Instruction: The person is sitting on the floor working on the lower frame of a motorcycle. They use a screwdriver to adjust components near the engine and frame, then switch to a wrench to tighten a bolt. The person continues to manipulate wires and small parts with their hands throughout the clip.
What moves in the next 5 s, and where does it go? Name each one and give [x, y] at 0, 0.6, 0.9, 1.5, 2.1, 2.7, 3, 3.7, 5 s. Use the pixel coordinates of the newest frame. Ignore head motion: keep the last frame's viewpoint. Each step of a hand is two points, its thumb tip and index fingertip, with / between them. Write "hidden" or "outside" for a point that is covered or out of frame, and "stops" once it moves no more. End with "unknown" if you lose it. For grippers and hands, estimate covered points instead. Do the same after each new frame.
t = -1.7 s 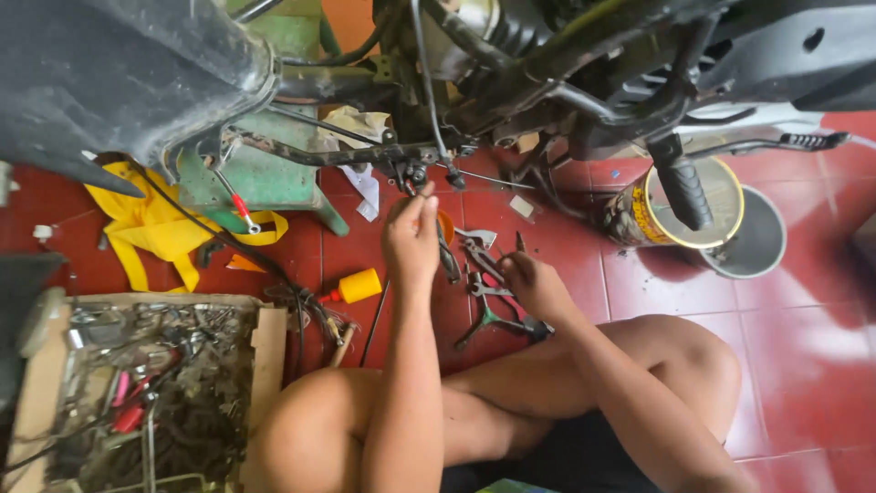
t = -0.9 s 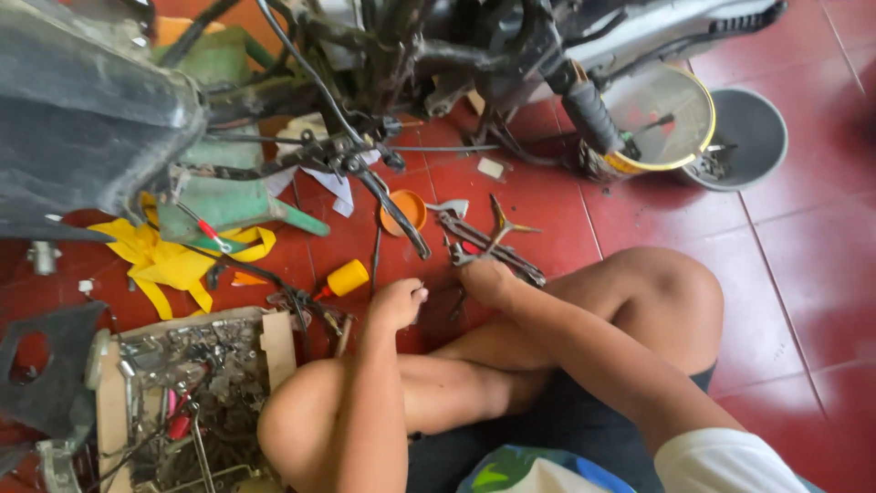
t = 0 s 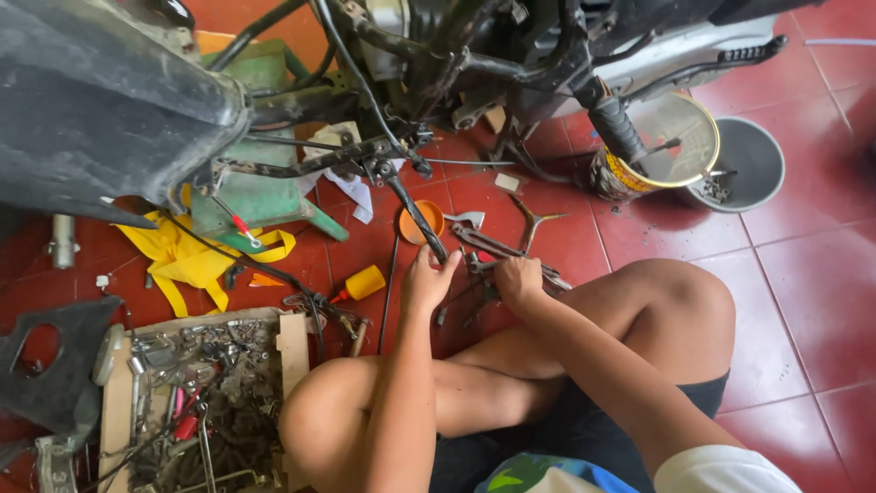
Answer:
red-handled brush: [489, 259] [487, 267] [431, 191] [397, 201] [447, 148] [493, 129] [536, 156] [569, 158] outside
left hand: [459, 253]/[433, 248] [457, 256]/[445, 255] [479, 276]/[464, 280] [480, 282]/[474, 286] [488, 280]/[482, 276] [489, 278]/[481, 270] [484, 282]/[475, 271] [488, 277]/[479, 268] [400, 212]/[406, 204]
right hand: [504, 270]/[505, 279] [508, 290]/[515, 281] [429, 196]/[423, 168] [395, 204]/[395, 199] [450, 157]/[441, 142] [466, 140]/[459, 128] [506, 157]/[498, 144] [539, 162]/[530, 153] outside

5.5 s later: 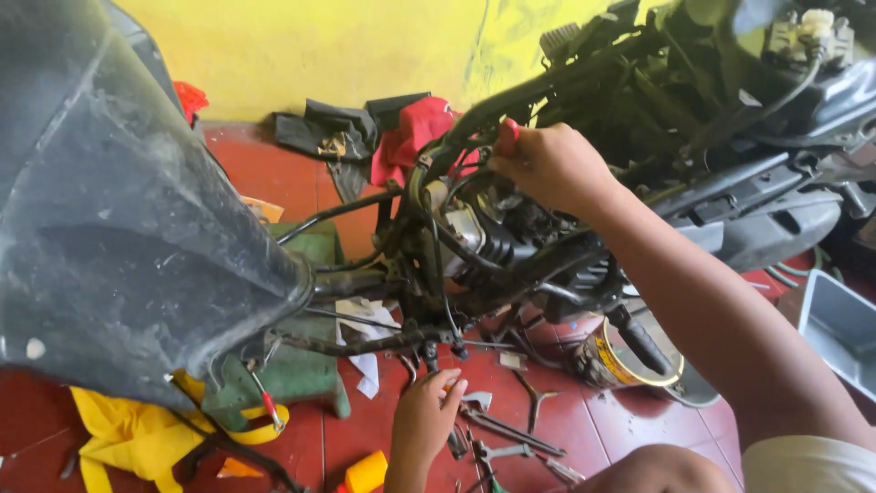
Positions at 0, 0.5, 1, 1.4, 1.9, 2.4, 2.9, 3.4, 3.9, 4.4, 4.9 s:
red-handled brush: [505, 142] [514, 184] [492, 196] [491, 212] [516, 218] [495, 189] [504, 177] [496, 153] [482, 148] [494, 131] [494, 125]
right hand: [496, 161]/[509, 167] [505, 196]/[514, 192] [484, 203]/[507, 201] [492, 218]/[492, 230] [514, 220]/[523, 219] [482, 202]/[483, 198] [491, 186]/[511, 193] [479, 165]/[521, 181] [476, 154]/[482, 167] [482, 140]/[514, 149] [482, 139]/[513, 151]

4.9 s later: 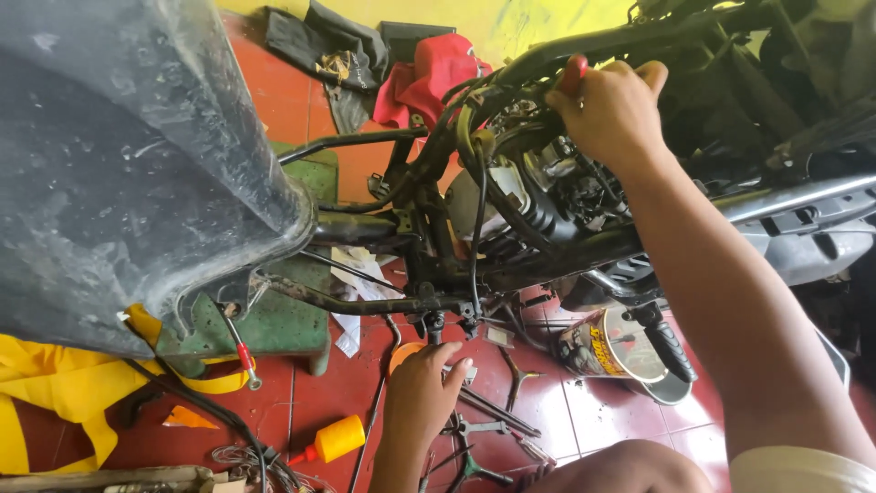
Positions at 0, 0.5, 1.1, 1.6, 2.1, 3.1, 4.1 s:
red-handled brush: [571, 79] [564, 120] [595, 151] [564, 213] [566, 173] [559, 206] [566, 150]
right hand: [552, 93]/[582, 116] [543, 130]/[547, 152] [573, 159]/[559, 162] [544, 241]/[573, 239] [536, 182]/[567, 201] [541, 234]/[563, 229] [547, 159]/[551, 170]

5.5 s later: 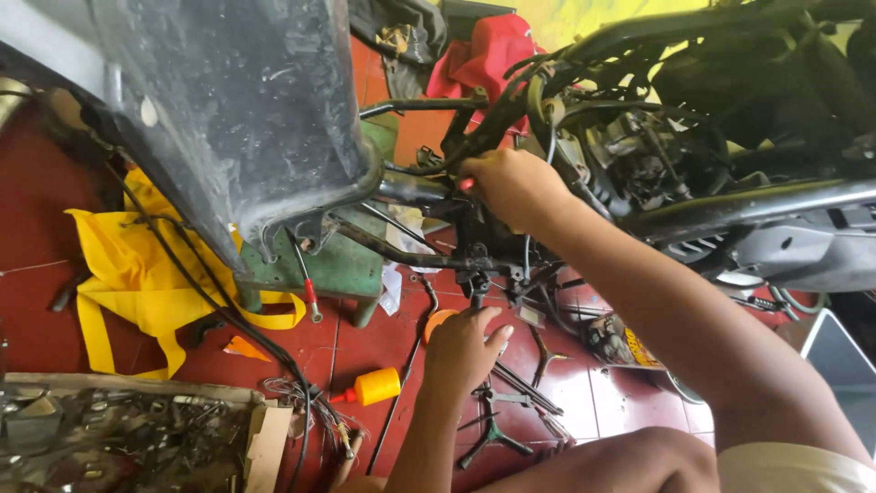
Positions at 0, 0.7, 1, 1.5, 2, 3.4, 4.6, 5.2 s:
red-handled brush: [467, 185] [473, 137] [473, 128] [471, 102] [464, 138] [569, 287] [587, 288] [569, 294]
left hand: [505, 329]/[496, 315] [513, 333]/[505, 316] [517, 330]/[507, 316] [514, 330]/[499, 328] [487, 320]/[478, 307] [481, 333]/[472, 323] [478, 336]/[463, 336] [491, 344]/[472, 336]
right hand: [471, 188]/[474, 186] [475, 155]/[482, 153] [473, 139]/[486, 143] [468, 120]/[477, 126] [447, 163]/[463, 165] [563, 279]/[555, 290] [582, 275]/[583, 305] [562, 284]/[562, 274]

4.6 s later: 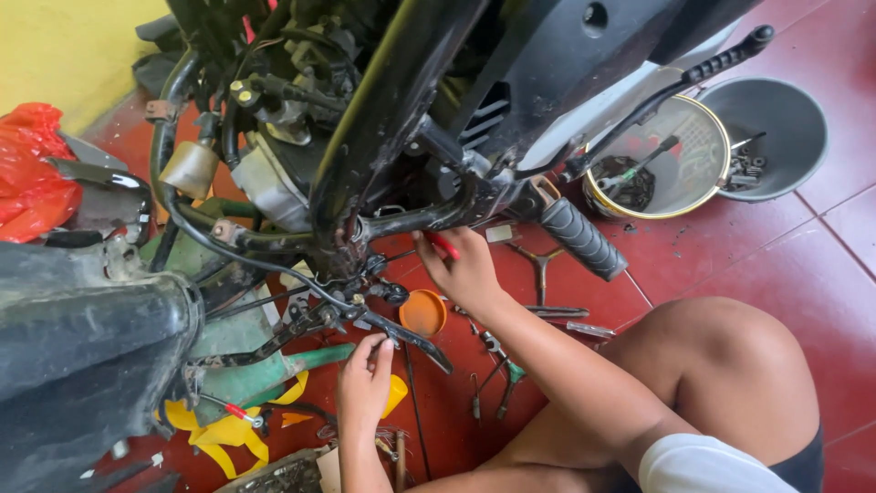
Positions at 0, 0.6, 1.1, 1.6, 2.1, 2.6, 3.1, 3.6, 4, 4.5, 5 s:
red-handled brush: [437, 242] [421, 264] [439, 302] [434, 268] [434, 278] [449, 261] [445, 268] [442, 281] [451, 264] [460, 255] [463, 249]
left hand: [389, 345]/[389, 341] [392, 354]/[390, 343] [388, 370]/[387, 351] [400, 368]/[393, 352] [397, 373]/[388, 354] [401, 383]/[393, 358] [405, 381]/[398, 356] [406, 381]/[400, 355] [408, 381]/[402, 353] stops
right hand: [416, 236]/[447, 262] [406, 261]/[395, 253] [412, 301]/[392, 297] [413, 279]/[406, 274] [410, 287]/[403, 284] [432, 261]/[415, 258] [421, 271]/[412, 268] [416, 284]/[408, 279] [428, 275]/[419, 268] [447, 260]/[433, 254] [446, 256]/[441, 249]

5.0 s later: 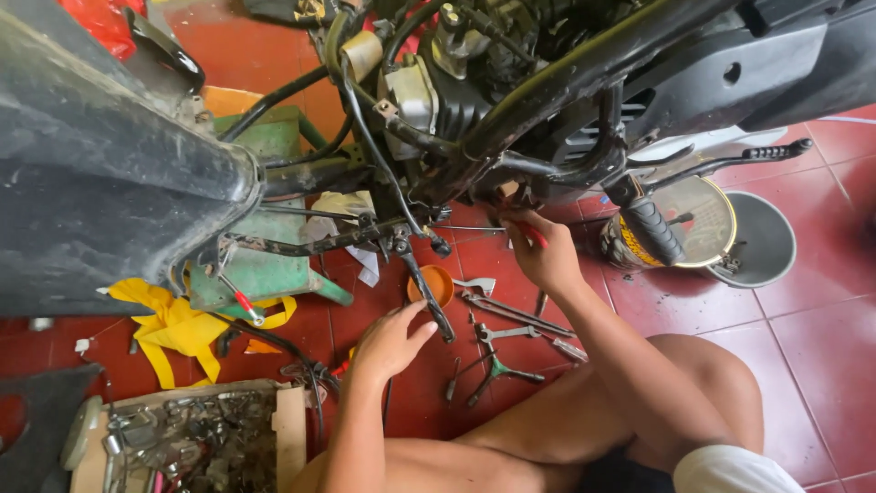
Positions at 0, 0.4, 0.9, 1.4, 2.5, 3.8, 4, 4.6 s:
red-handled brush: [520, 225] [518, 227] [498, 263] [489, 281] [449, 262] stops
small thin screwdriver: [452, 382] [452, 382] [452, 382] [452, 382] [454, 355] [421, 286] [423, 282] [405, 283]
left hand: [433, 323]/[424, 303] [434, 325]/[426, 304] [434, 323]/[427, 305] [431, 340]/[423, 324] [422, 328]/[418, 330] [419, 299]/[420, 296] [423, 297]/[424, 296] [425, 303]/[425, 307]
right hand: [506, 224]/[504, 217] [505, 223]/[499, 216] [496, 268]/[491, 258] [484, 290]/[490, 266] [460, 343]/[455, 344] [417, 281]/[401, 274] [425, 278]/[408, 252] [427, 300]/[429, 302]

